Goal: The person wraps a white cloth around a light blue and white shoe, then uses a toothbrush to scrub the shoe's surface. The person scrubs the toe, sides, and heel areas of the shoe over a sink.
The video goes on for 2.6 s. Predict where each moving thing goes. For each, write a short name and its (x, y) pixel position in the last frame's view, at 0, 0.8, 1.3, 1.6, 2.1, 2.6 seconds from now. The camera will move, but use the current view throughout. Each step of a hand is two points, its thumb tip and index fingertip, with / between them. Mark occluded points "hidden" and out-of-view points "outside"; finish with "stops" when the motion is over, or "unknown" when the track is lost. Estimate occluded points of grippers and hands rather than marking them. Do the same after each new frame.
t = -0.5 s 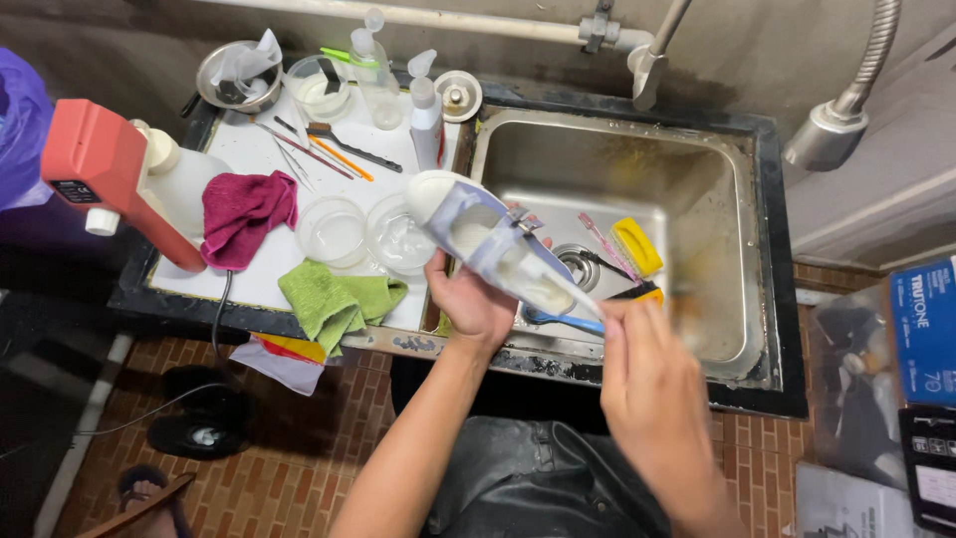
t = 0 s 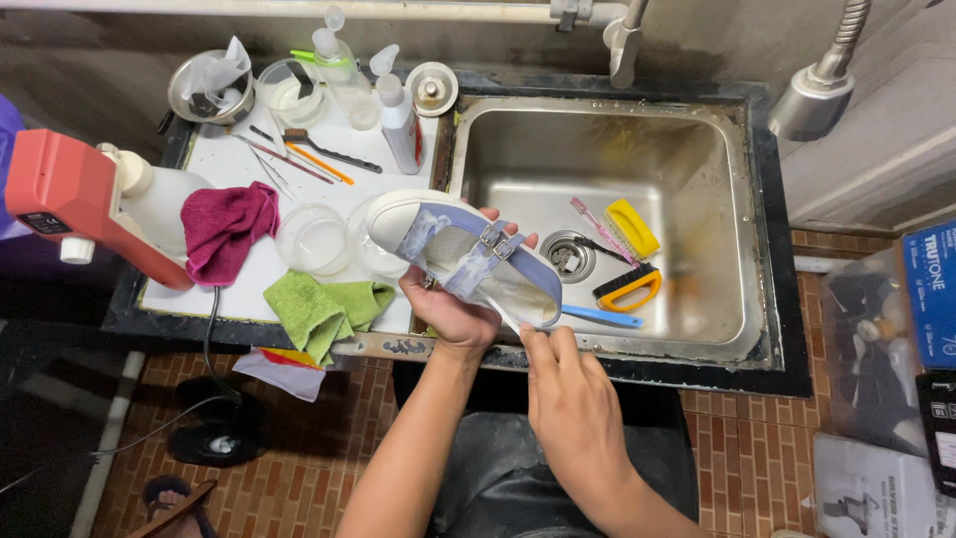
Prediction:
light blue and white shoe: (466, 257) (461, 255) (467, 256) (467, 255) (486, 217) (465, 223)
white toothbrush: (509, 317) (528, 322) (543, 317) (548, 313) (437, 261) (452, 221)
left hand: (418, 267)/(472, 221) (412, 268)/(472, 221) (418, 269)/(470, 218) (417, 272)/(470, 224) (454, 239)/(493, 217) (434, 243)/(485, 214)
right hand: (534, 370)/(527, 335) (557, 366)/(549, 344) (576, 362)/(566, 335) (577, 354)/(574, 334) (476, 295)/(471, 285) (493, 255)/(480, 237)

